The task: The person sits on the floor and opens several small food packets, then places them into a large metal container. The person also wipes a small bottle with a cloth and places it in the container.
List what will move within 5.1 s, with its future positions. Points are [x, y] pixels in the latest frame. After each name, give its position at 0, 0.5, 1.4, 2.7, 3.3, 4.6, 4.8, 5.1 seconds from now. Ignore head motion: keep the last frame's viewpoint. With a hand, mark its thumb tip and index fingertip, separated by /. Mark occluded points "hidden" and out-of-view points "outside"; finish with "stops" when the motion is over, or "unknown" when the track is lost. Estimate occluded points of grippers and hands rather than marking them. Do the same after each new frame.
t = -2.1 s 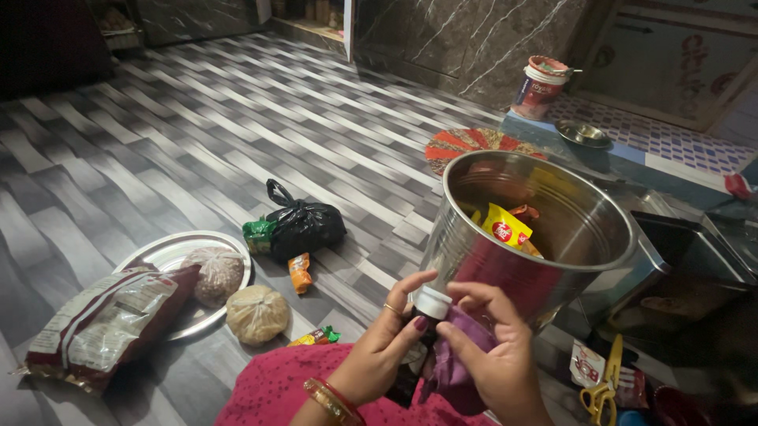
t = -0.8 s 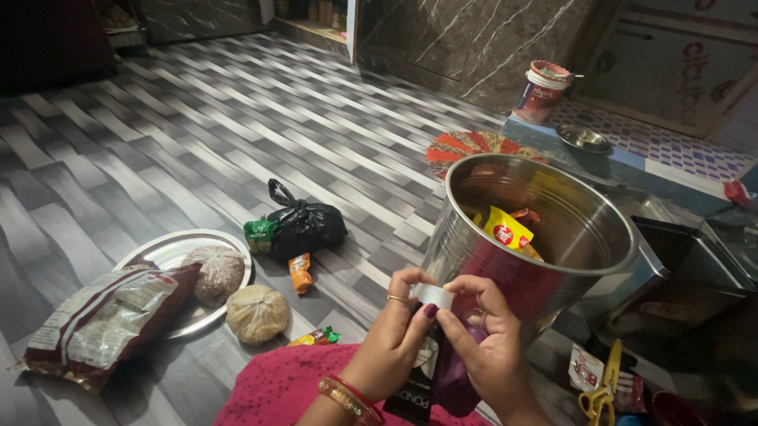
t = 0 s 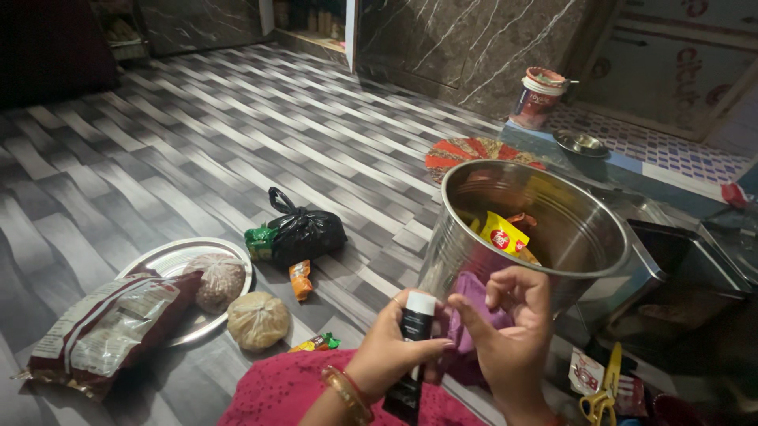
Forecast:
black Pond's tube with white cap: [410, 355] [390, 303] [360, 291] hidden [451, 275] hidden hidden hidden
purple cloth: [470, 325] [438, 309] [439, 295] [434, 292] [479, 279] [537, 257] [518, 256] [466, 251]
left hand: [447, 339]/[438, 305] [417, 280]/[398, 259] [380, 259]/[361, 250] [421, 272]/[429, 256] [442, 230]/[443, 215] [452, 198]/[457, 175] [402, 217]/[410, 199] [321, 252]/[327, 236]
right hand: [453, 302]/[495, 277] [441, 323]/[434, 310] [477, 321]/[476, 294] [431, 246]/[442, 249] [486, 233]/[486, 232] [535, 201]/[528, 202] [526, 194]/[520, 197] [453, 201]/[452, 206]

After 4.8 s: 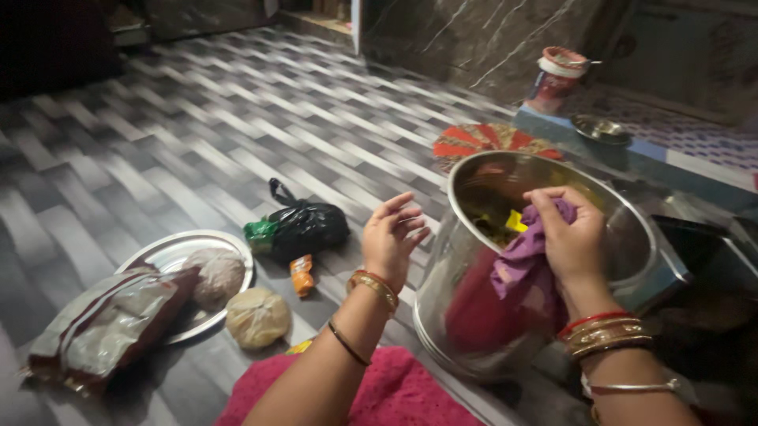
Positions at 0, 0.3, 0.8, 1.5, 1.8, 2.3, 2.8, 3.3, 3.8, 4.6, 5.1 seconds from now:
purple cloth: [526, 263] [468, 257] [366, 292] [373, 302] [377, 290] [465, 316] [477, 321] [519, 313] [554, 306] [598, 276] [582, 283]
small green and orange packet: [301, 347] [301, 347] [301, 347] [303, 288] [348, 261] [422, 294] [456, 280] [509, 248] [513, 255] [569, 217] [569, 262]
left hand: [402, 216]/[411, 196] [317, 250]/[325, 234] [291, 289]/[298, 283] [316, 299]/[319, 288] [360, 280]/[373, 270] [410, 281]/[426, 257] [440, 254]/[461, 249] [505, 267]/[494, 214] [494, 231]/[512, 214] [537, 214]/[535, 172] [521, 217]/[532, 169]
right hand: [537, 195]/[530, 197] [455, 202]/[454, 207] [341, 248]/[340, 247] [362, 263]/[367, 249] [388, 252]/[405, 226] [474, 266]/[469, 245] [470, 263]/[481, 252] [533, 231]/[534, 232] [547, 234]/[548, 226] [607, 203]/[612, 201] [587, 205]/[603, 185]

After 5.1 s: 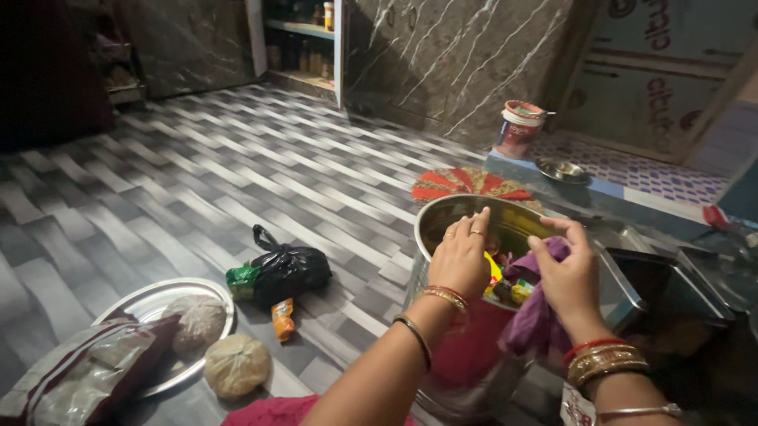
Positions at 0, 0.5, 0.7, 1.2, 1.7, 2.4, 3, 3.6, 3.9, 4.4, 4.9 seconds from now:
purple cloth: [535, 310] [480, 293] [467, 270] [438, 268] [387, 318] [310, 328] [314, 324] [327, 339] [348, 364] [384, 403] [391, 362]
green Vim soap packet: [243, 282] [243, 282] [243, 282] [243, 282] [243, 282] [243, 282] [254, 276] [258, 270] [330, 289] [355, 344] [364, 339]
left hand: [478, 252]/[483, 209] [458, 265]/[455, 228] [455, 267]/[446, 231] [437, 281]/[434, 250] [356, 312]/[332, 289] [239, 287]/[229, 268] [242, 284]/[246, 269] [260, 292]/[245, 265] [328, 314]/[300, 269] [339, 334]/[369, 332] [340, 333]/[364, 328]
right hand: [531, 238]/[543, 221] [461, 244]/[465, 245] [450, 248]/[459, 247] [423, 260]/[435, 253] [384, 287]/[373, 269] [301, 297]/[298, 292] [304, 296]/[301, 292] [310, 298]/[310, 290] [340, 294]/[338, 290] [360, 347]/[368, 319] [364, 311]/[365, 303]

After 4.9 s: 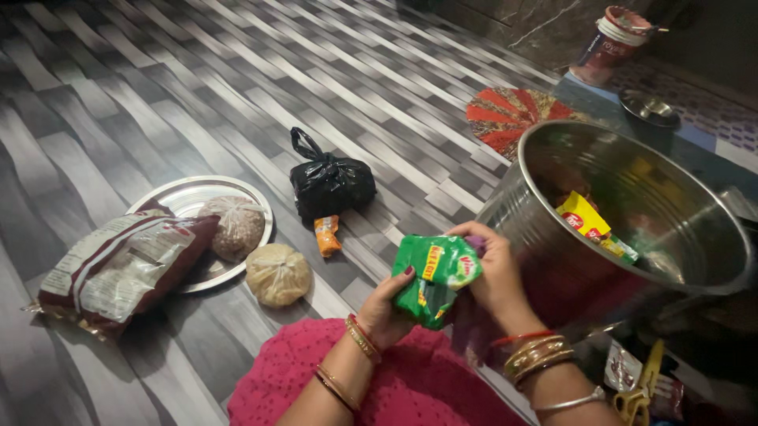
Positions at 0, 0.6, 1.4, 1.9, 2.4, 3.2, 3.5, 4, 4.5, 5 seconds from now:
purple cloth: [471, 310] [462, 309] [447, 281] [471, 286] [461, 315] [444, 317] [438, 317] [441, 321] [448, 324] [443, 327]
green Vim soap packet: [434, 277] [404, 263] [389, 252] [410, 232] [404, 229] [409, 231] [415, 234] [410, 246] [417, 264] [413, 270]
left hand: [408, 267]/[431, 263] [372, 250]/[409, 245] [364, 254]/[395, 240] [388, 250]/[399, 235] [385, 251]/[390, 238] [401, 255]/[406, 238] [411, 259]/[397, 239] [414, 266]/[390, 230] [397, 264]/[401, 238] [409, 271]/[407, 269]
right hand: [445, 249]/[446, 240] [445, 288]/[433, 274] [428, 273]/[432, 255] [465, 223]/[466, 221] [446, 248]/[446, 248] [424, 268]/[447, 227] [432, 262]/[454, 230] [432, 272]/[434, 241] [437, 285]/[432, 256] [432, 300]/[430, 269]

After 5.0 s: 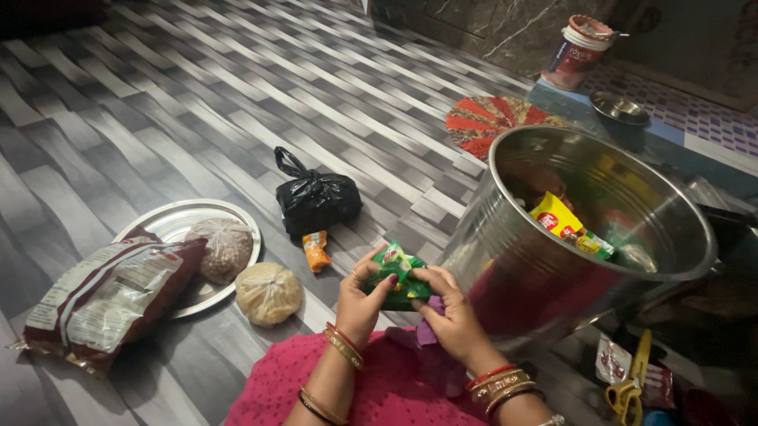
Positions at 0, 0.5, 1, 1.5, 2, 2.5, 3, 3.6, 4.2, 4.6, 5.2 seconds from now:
purple cloth: [429, 331] [427, 335] [426, 337] [430, 339] [432, 340] [460, 356] [463, 354] [455, 280] [383, 338] [483, 329] [619, 315]
green Vim soap packet: [397, 278] [399, 284] [398, 287] [405, 295] [407, 301] [426, 295] [429, 300] [403, 279] [386, 274] [421, 281] [564, 234]
left hand: [392, 279]/[391, 277] [399, 283]/[352, 241] [399, 286]/[378, 252] [395, 286]/[402, 276] [394, 288]/[404, 281] [428, 321]/[417, 272] [426, 322]/[425, 274] [398, 279]/[407, 267] [368, 274]/[395, 269] [411, 276]/[419, 257] [547, 270]/[564, 203]
right hand: [416, 305]/[412, 275] [413, 313]/[426, 262] [414, 317]/[408, 280] [418, 315]/[419, 283] [418, 317]/[411, 283] [442, 291]/[433, 279] [437, 297]/[430, 282] [505, 238]/[502, 226] [408, 321]/[393, 283] [472, 274]/[482, 243] [565, 274]/[576, 197]

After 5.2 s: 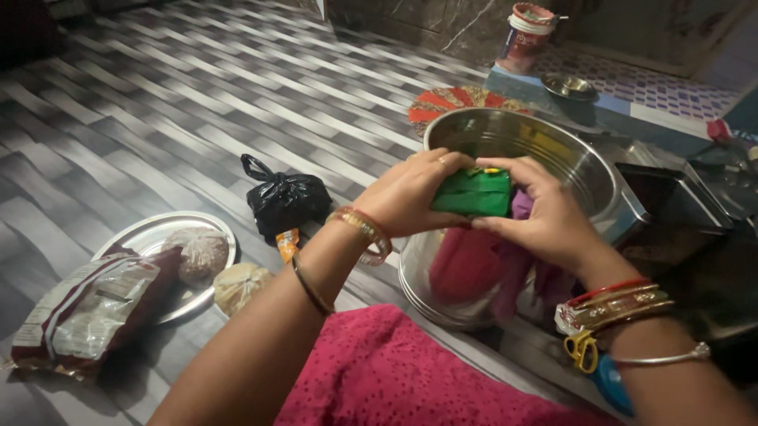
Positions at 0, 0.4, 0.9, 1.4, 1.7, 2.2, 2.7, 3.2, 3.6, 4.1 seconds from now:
purple cloth: [521, 254] [544, 253] [538, 240] [568, 223] [570, 217] [558, 219] [536, 228] [534, 217] [469, 191] [453, 187]
green Vim soap packet: [474, 193] [499, 185] [537, 144] [561, 142] [553, 143] [523, 146] [485, 175] hidden hidden hidden
left hand: [464, 225]/[471, 166] [485, 215]/[502, 149] [507, 156]/[505, 92] [475, 159]/[476, 135] [469, 168]/[474, 146] [464, 154]/[480, 117] [460, 149]/[476, 124] [452, 136]/[469, 116] [436, 145]/[426, 120] [416, 195]/[401, 176]
right hand: [479, 227]/[480, 161] [497, 220]/[503, 156] [530, 175]/[550, 145] [561, 163]/[577, 147] [553, 162]/[576, 145] [525, 165]/[539, 147] [487, 177]/[502, 169] [501, 148]/[496, 155] [465, 112]/[460, 117] [415, 142]/[423, 126]

